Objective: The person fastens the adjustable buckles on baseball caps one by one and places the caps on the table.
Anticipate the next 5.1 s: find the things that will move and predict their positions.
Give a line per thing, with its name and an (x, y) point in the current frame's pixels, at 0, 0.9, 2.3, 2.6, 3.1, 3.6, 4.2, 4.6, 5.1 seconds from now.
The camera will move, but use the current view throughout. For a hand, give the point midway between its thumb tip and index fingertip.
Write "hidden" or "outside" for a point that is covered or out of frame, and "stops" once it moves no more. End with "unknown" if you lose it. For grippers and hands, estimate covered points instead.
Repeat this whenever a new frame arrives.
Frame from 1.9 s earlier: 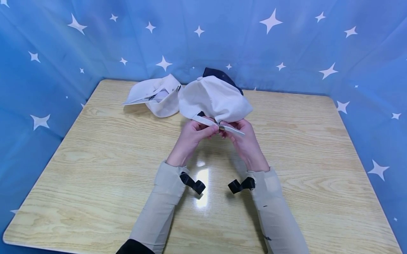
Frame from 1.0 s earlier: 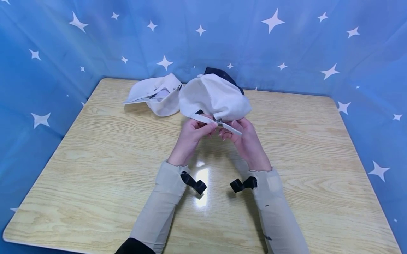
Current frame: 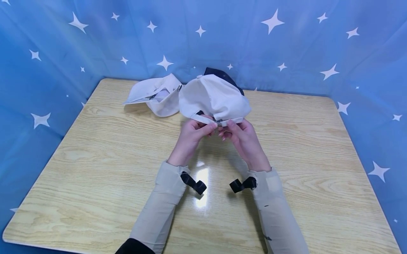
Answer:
right hand: (231, 122) (231, 122) (238, 116) (234, 119) (228, 122) stops

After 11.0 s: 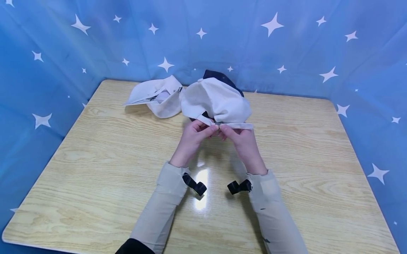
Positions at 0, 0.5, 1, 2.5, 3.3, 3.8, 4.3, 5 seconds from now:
white baseball cap with black lettering: (215, 102) (215, 102) (215, 106) (241, 123) (269, 129) (272, 130) (269, 130) (275, 132)
left hand: (221, 127) (219, 123) (200, 111) (216, 120) (253, 131) (257, 132) (258, 137) (243, 127)
right hand: (226, 125) (228, 123) (251, 112) (278, 112) (304, 119) (305, 119) (306, 119) (302, 108)

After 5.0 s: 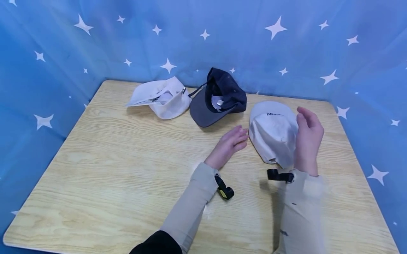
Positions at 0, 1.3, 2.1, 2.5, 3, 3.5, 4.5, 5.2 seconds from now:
navy baseball cap: (218, 97) (240, 98) (243, 104) (231, 112) (215, 120) (222, 119) (209, 111) (214, 101)
left hand: (247, 128) (221, 124) (221, 117) (213, 118) unknown
right hand: (305, 110) (278, 109) (265, 117) (262, 116) (254, 117) (253, 115) (226, 132) (247, 117)

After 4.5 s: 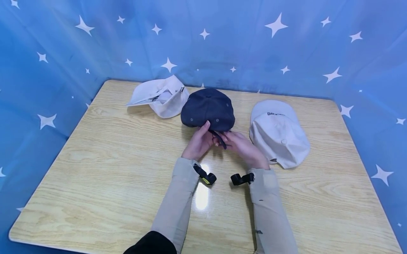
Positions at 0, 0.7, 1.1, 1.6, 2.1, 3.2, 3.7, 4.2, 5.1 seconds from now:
navy baseball cap: (208, 110) (212, 100) (211, 99) (209, 102) (210, 104) (209, 101) (205, 104) (205, 106) (211, 104)
left hand: (220, 125) (216, 117) (208, 114) (216, 119) (231, 138) (225, 133) (223, 129) (223, 128) (227, 139)
right hand: (225, 131) (246, 116) (246, 117) (238, 122) (240, 121) (238, 123) (229, 128) (227, 130) (240, 122)

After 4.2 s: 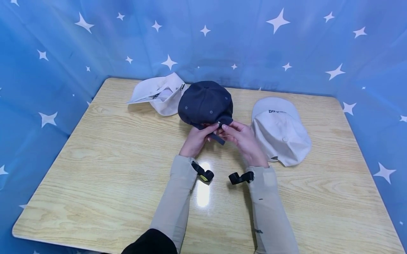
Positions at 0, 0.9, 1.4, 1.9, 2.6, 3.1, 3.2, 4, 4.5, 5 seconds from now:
navy baseball cap: (205, 104) (211, 102) (209, 103) (207, 103) (212, 95) (210, 94) (210, 95) stops
left hand: (223, 126) (228, 137) (230, 150) (230, 145) (227, 117) (229, 116) (229, 116) (228, 118) (231, 125) (227, 121)
right hand: (228, 128) (240, 120) (236, 121) (233, 121) (242, 114) (237, 112) (237, 113) (235, 114) (233, 118) (236, 116)

